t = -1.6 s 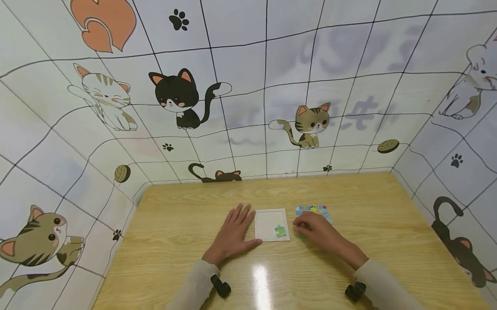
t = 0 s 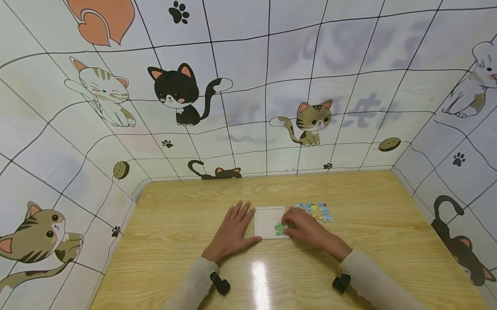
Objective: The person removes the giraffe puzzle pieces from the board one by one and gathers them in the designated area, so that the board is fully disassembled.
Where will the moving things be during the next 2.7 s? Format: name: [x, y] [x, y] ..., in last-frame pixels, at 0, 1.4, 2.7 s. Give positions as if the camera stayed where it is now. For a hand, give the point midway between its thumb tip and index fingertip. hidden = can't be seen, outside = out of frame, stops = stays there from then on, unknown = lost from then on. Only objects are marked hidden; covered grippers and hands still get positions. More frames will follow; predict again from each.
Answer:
green puzzle piece: [280, 228] [309, 217] [330, 224]
right hand: [286, 229] [316, 220] [337, 221]

